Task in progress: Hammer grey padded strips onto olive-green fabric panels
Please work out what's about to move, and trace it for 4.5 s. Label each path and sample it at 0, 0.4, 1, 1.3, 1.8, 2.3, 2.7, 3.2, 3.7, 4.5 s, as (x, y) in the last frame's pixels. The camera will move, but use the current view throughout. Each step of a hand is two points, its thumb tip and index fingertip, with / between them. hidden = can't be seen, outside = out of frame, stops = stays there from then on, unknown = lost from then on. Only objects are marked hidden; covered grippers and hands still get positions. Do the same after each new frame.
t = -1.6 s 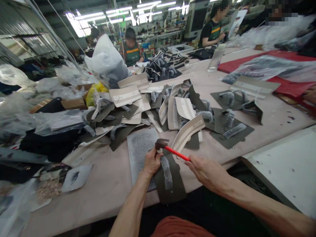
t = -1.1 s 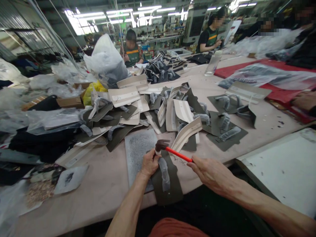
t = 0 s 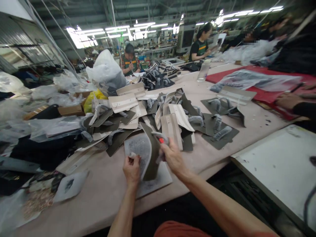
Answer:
red-handled claw hammer: (162, 141) (162, 141) (162, 141) (162, 141) (162, 141) (162, 141) (171, 150) (172, 147) (190, 126) (181, 154)
small white-wrapped punch tool: (132, 157) (133, 157) (135, 158) (135, 157) (135, 154) (149, 150) (150, 151) (154, 153) stops
olive panel with grey strip: (171, 130) (171, 130) (171, 131) (165, 128) (163, 174) (164, 172) (164, 171) (164, 174) stops
left hand: (137, 156)/(137, 157) (136, 160)/(138, 159) (141, 156)/(138, 157) (141, 156)/(138, 158) (139, 153)/(138, 152) (152, 151)/(152, 151) (153, 152)/(153, 150) (155, 156)/(157, 153) stops
right hand: (161, 146)/(157, 141) (130, 159)/(129, 160) (172, 127)/(173, 129) (174, 128)/(170, 130) (169, 173)/(162, 175) (177, 164)/(167, 157) (176, 162)/(175, 158) (169, 144)/(171, 150) (189, 140)/(192, 143) (171, 170)/(163, 162)

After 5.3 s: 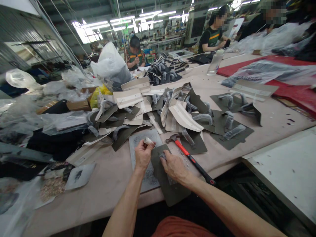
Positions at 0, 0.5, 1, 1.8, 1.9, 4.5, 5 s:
small white-wrapped punch tool: (148, 142) (155, 147) (157, 148) (159, 150) (159, 150) (133, 159) (135, 155)
left hand: (153, 142)/(151, 142) (158, 148)/(158, 148) (160, 150)/(160, 149) (162, 153)/(162, 151) (162, 154)/(163, 151) (139, 157)/(137, 158) (140, 155)/(138, 156)
right hand: (162, 158)/(163, 155) (159, 168)/(163, 164) (162, 166)/(163, 162) (186, 155)/(188, 153) (184, 158)/(185, 157) (117, 197)/(118, 193) (184, 136)/(187, 131)

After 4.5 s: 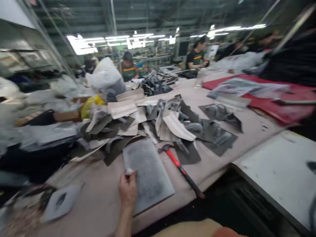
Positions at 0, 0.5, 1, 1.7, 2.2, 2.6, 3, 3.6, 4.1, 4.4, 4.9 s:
red-handled claw hammer: (180, 167) (180, 167) (180, 167) (180, 167) (180, 167) (181, 166) (183, 158) (178, 161) (182, 158) (172, 152) (172, 152)
small white-wrapped punch tool: (129, 172) (132, 168) (132, 170) (151, 158) (153, 159) (156, 159) (157, 159) (156, 162) (157, 160) (156, 160) (136, 150)
olive panel with grey strip: (187, 151) (189, 149) (178, 169) (166, 186) (167, 185) (168, 187) (168, 187) (168, 190) (168, 188) (169, 187) (159, 194)
left hand: (136, 170)/(134, 171) (137, 168)/(134, 169) (136, 169)/(133, 167) (155, 159)/(154, 157) (157, 160)/(157, 159) (159, 163)/(160, 160) (159, 164)/(160, 161) (158, 163)/(160, 162) (159, 164)/(160, 161) (159, 164)/(160, 160) (141, 148)/(140, 149)
right hand: (112, 219)/(113, 214) (180, 146)/(182, 141) (175, 155)/(174, 147) (159, 179)/(158, 172) (162, 172)/(158, 169) (180, 171)/(180, 167) (177, 155)/(178, 161) (179, 161)/(185, 166) (181, 162)/(184, 167) (175, 171)/(168, 163) (164, 178)/(160, 175)

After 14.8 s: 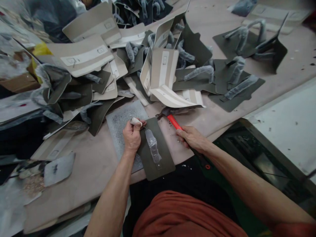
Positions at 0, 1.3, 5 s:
red-handled claw hammer: (181, 132) (176, 119) (181, 129)
small white-wrapped punch tool: (136, 122) (143, 125) hidden
left hand: (140, 122)/(140, 121) (146, 127)/(147, 125) unknown
right hand: (175, 130)/(179, 135) (178, 126)/(185, 131) (95, 138)/(101, 132)

